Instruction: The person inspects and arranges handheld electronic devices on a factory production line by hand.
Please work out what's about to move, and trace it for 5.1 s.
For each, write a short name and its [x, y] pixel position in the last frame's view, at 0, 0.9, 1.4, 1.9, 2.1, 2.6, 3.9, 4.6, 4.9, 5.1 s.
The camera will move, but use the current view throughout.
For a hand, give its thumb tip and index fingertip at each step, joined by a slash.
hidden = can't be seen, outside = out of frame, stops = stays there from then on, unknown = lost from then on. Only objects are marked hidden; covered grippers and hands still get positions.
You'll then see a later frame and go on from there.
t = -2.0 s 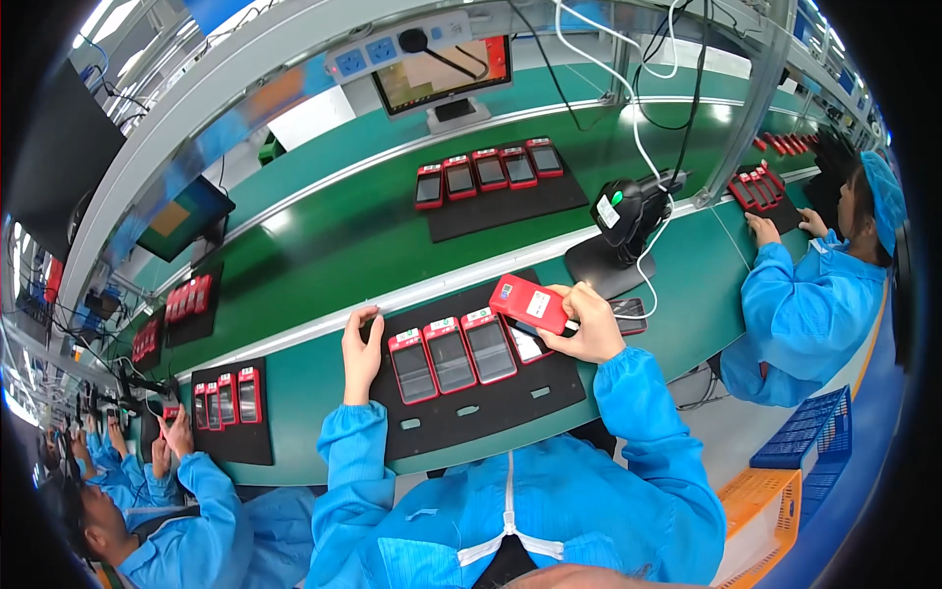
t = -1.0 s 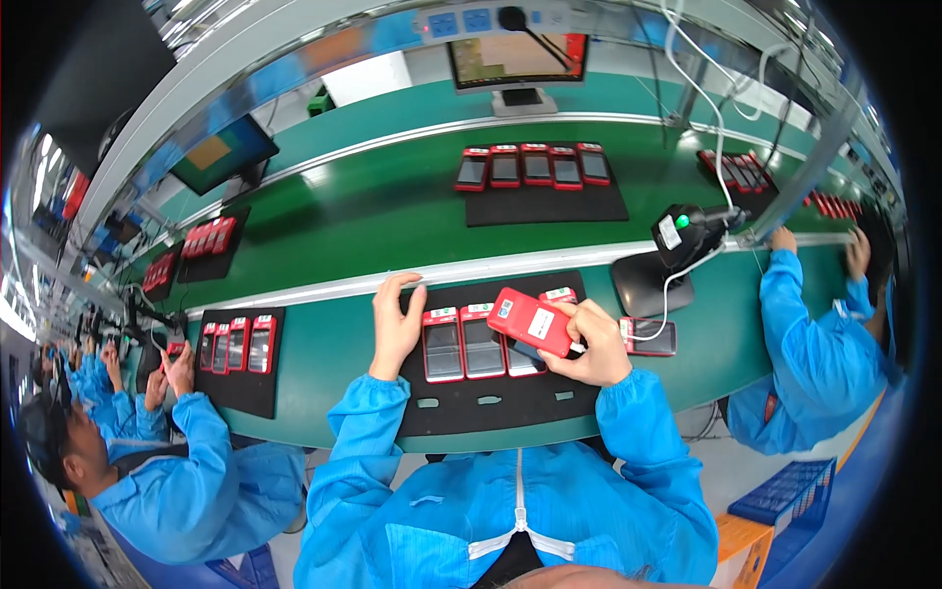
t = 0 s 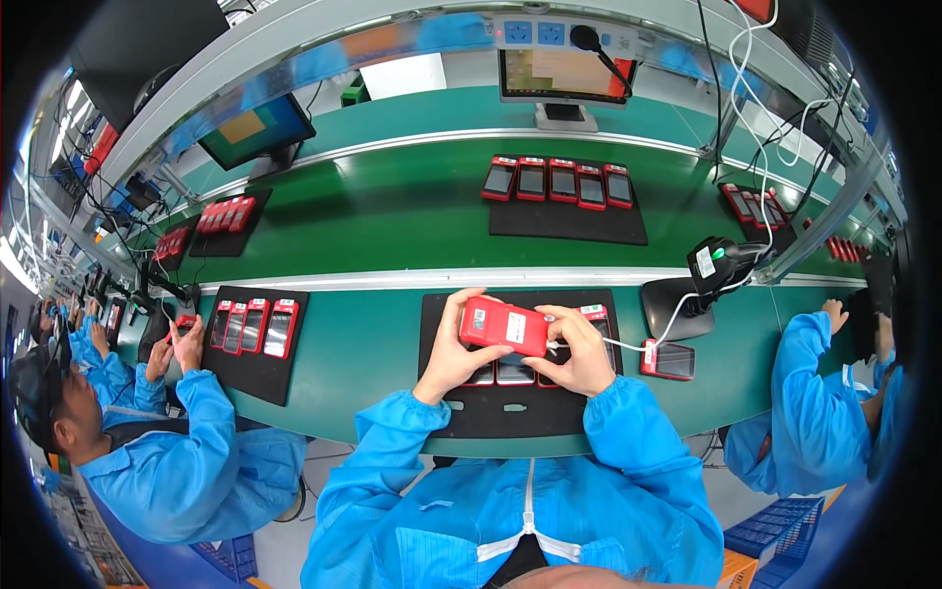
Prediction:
red handheld terminal: [505, 327] [507, 307] [437, 347] [437, 361] [447, 358] stops
red handheld terminal: [478, 374] [478, 374] [478, 374] [478, 374] [478, 374] [474, 353] [526, 323] [543, 327] [547, 331] [559, 331]
white USB cable: [653, 345] [650, 335] [681, 356] [689, 355] [690, 356] [691, 357] [670, 361] [683, 348] stops
left hand: [511, 350]/[483, 289] [447, 315]/[418, 272] [437, 322]/[433, 294] [442, 338]/[432, 297] [467, 376]/[449, 300] [464, 391]/[477, 303] [545, 353]/[471, 293] [563, 360]/[499, 297] [567, 362]/[509, 303] [573, 370]/[521, 300]
right hand: [527, 362]/[553, 339] [519, 362]/[527, 319] [591, 324]/[596, 313] [607, 322]/[617, 317] [606, 323]/[616, 318] [611, 328]/[618, 318] [559, 352]/[568, 357] [578, 314]/[554, 315] [576, 323]/[543, 319] [583, 331]/[556, 321]

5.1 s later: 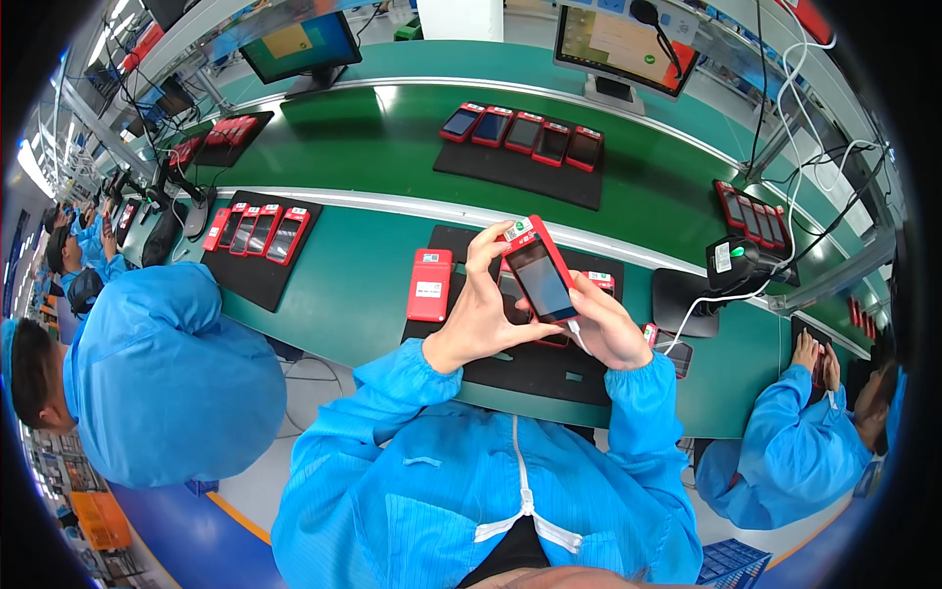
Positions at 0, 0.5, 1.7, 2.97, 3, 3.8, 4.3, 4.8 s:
red handheld terminal: [540, 271] [662, 279] [583, 288] [549, 299] [550, 299] [541, 306] [528, 296] [487, 258]
white USB cable: [677, 337] [716, 397] [691, 365] [681, 358] [681, 359] [678, 357] [677, 341] [677, 346]
left hand: [555, 329]/[514, 239] [450, 268]/[425, 225] [464, 282]/[453, 229] [542, 311]/[525, 265] [545, 312]/[530, 267] [521, 315]/[511, 263] [519, 312]/[498, 260] [455, 259]/[446, 227]
right hand: [573, 290]/[548, 275] [649, 303]/[680, 298] [587, 324]/[623, 308] [554, 337]/[591, 316] [555, 337]/[592, 316] [550, 344]/[586, 320] [553, 337]/[579, 310] [559, 339]/[572, 295]

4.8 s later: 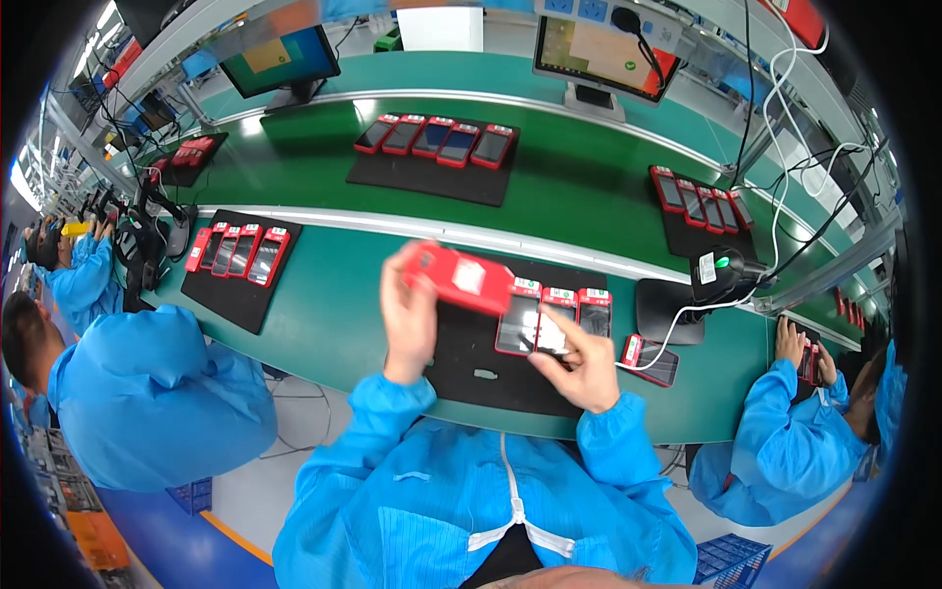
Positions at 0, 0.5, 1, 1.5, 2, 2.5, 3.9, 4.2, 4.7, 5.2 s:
red handheld terminal: [458, 278] [467, 303] stops
red handheld terminal: [518, 320] [518, 320] [521, 323] [504, 280] [507, 282] [509, 291] [656, 303] [655, 299] [658, 299] [595, 308]
white USB cable: [658, 356] [673, 367] [671, 355] [655, 357] [658, 358] [660, 364] [706, 413] [706, 409] [710, 406] [699, 367]
left hand: [428, 278]/[418, 247] [484, 291]/[491, 257] [503, 353]/[544, 273] [526, 323]/[468, 241] [532, 326]/[468, 246] [533, 334]/[480, 254] [472, 310]/[469, 263] [475, 309]/[462, 264] [487, 302]/[472, 262] [563, 331]/[558, 264]
right hand: [536, 355]/[548, 310] [583, 329]/[591, 321] [587, 321]/[582, 317] [543, 320]/[546, 320] [547, 320]/[551, 325] [548, 327]/[549, 333] [642, 321]/[672, 318] [642, 318]/[672, 309] [645, 317]/[675, 315] [594, 336]/[628, 317]

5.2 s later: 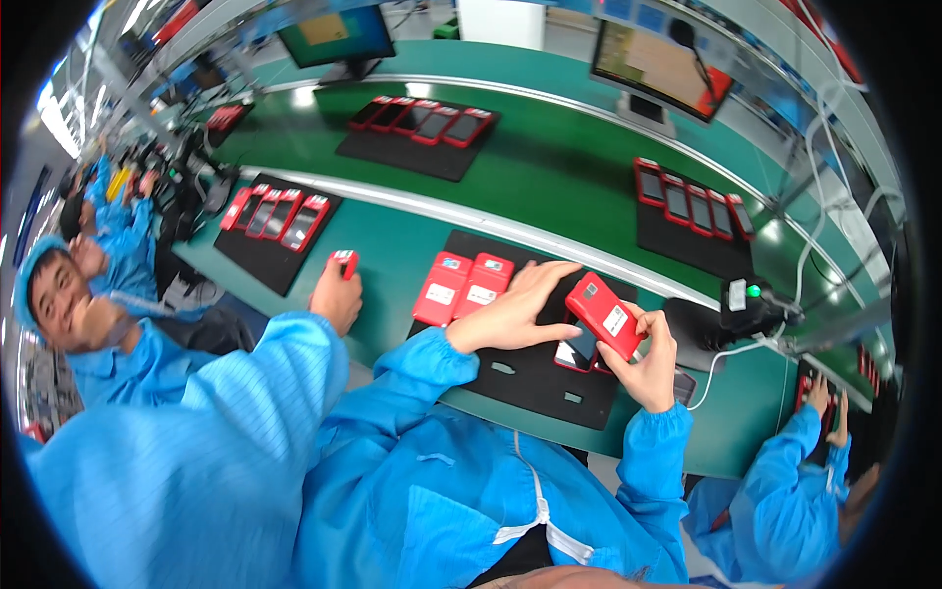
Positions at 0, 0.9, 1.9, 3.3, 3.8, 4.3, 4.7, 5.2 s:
red handheld terminal: [606, 315] [574, 299] [566, 296] [532, 258] [550, 305] stops
red handheld terminal: [575, 350] [575, 350] [575, 350] [575, 350] [575, 350] [604, 338] [613, 284] [620, 282]
white USB cable: [704, 395] [691, 371] [686, 377] [688, 373] [694, 380] [699, 377] [700, 373] [701, 369]
left hand: [570, 333]/[576, 264] [572, 320]/[561, 251] [563, 296]/[554, 253] [519, 250]/[513, 223] [560, 292]/[561, 259] [573, 373]/[619, 302] [602, 331]/[581, 242] [614, 330]/[583, 243]
right hand: [602, 344]/[640, 329] [588, 340]/[609, 326] [578, 349]/[595, 333] [582, 357]/[600, 308] [614, 330]/[627, 310] [643, 319]/[637, 314] [635, 327]/[635, 335] [630, 330]/[631, 341]

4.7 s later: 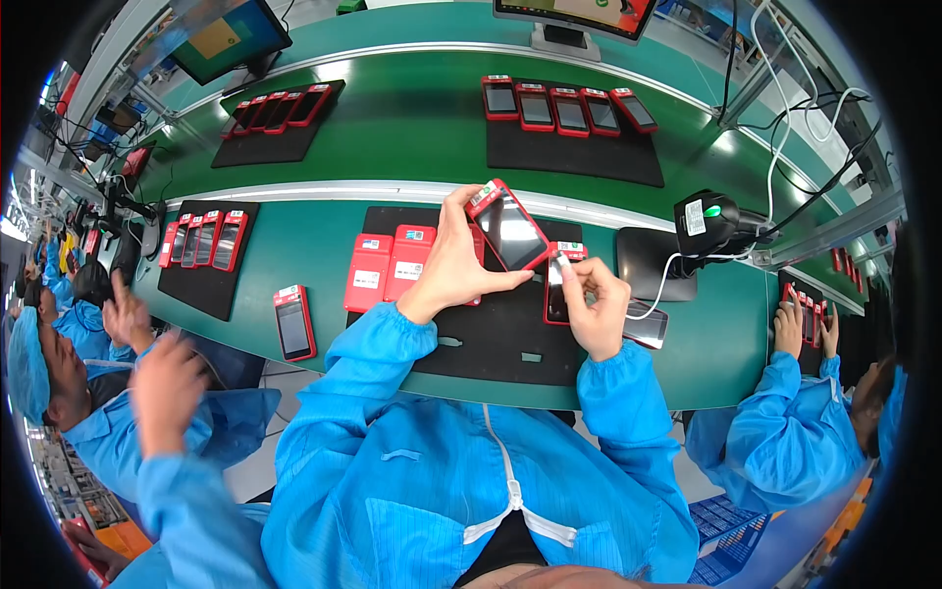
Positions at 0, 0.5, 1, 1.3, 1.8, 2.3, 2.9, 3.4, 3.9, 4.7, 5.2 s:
red handheld terminal: [509, 227] [516, 222] [480, 238] [482, 241] [523, 246] [586, 231] [638, 243] [638, 244] [640, 245] [513, 280] [496, 286]
white USB cable: [653, 306] [655, 301] [649, 301] [650, 300] [661, 324] [682, 330] [696, 369] [698, 368] [700, 366] [662, 347] [662, 357]
left hand: [526, 279]/[480, 187] [539, 275]/[481, 188] [537, 279]/[491, 192] [545, 288]/[492, 202] [395, 259]/[367, 221] [313, 288]/[306, 250] [347, 226]/[342, 191] [338, 229]/[340, 196] [380, 216]/[375, 192] [479, 299]/[477, 243] [505, 315]/[493, 246]
right hand: [564, 268]/[567, 276] [560, 272]/[564, 284] [561, 274]/[563, 285] [570, 263]/[560, 262] [577, 264]/[552, 244] [608, 260]/[599, 248] [621, 275]/[656, 271] [626, 273]/[658, 272] [630, 273]/[663, 277] [526, 312]/[559, 290] [521, 326]/[557, 296]

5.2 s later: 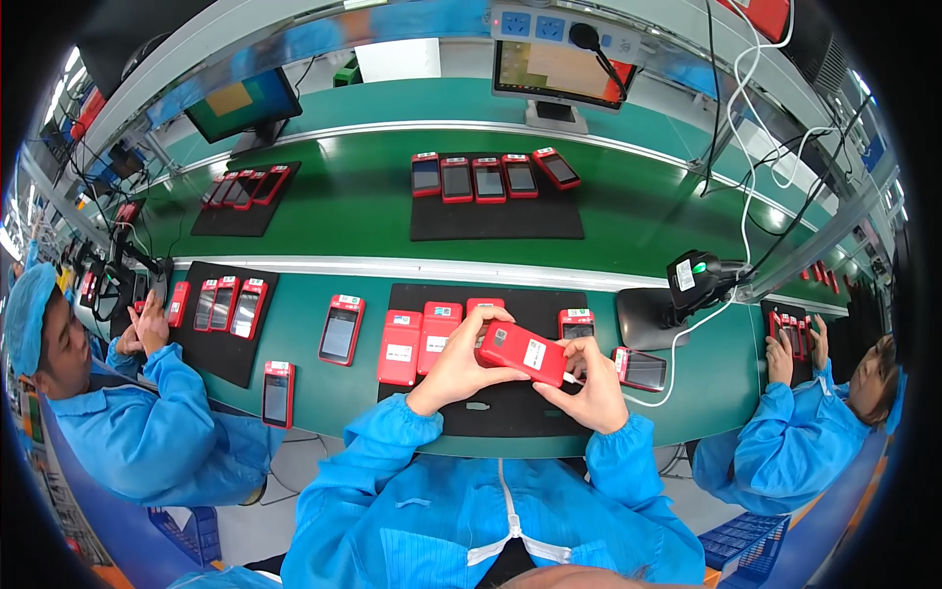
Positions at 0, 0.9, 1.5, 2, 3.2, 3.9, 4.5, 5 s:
red handheld terminal: [523, 353] [526, 366] [521, 388] [522, 388] [537, 341] stops
red handheld terminal: [341, 330] [341, 330] [341, 330] [341, 330] [341, 330] [397, 286] [492, 322] [496, 325]
white USB cable: [667, 395] [666, 392] [664, 397] [664, 398] [686, 391] [661, 381] stops
left hand: [526, 378]/[511, 318] [525, 391]/[523, 339] [519, 413]/[547, 367] [518, 411]/[544, 365] [390, 308]/[391, 263] [396, 281]/[362, 253] [493, 305]/[469, 289] [508, 314]/[476, 293]
right hand: [540, 387]/[570, 357] [545, 394]/[571, 380] [535, 417]/[557, 394] [534, 414]/[556, 392] [572, 375]/[596, 333] [560, 359]/[562, 350] [543, 364]/[547, 356] [546, 364]/[552, 358]

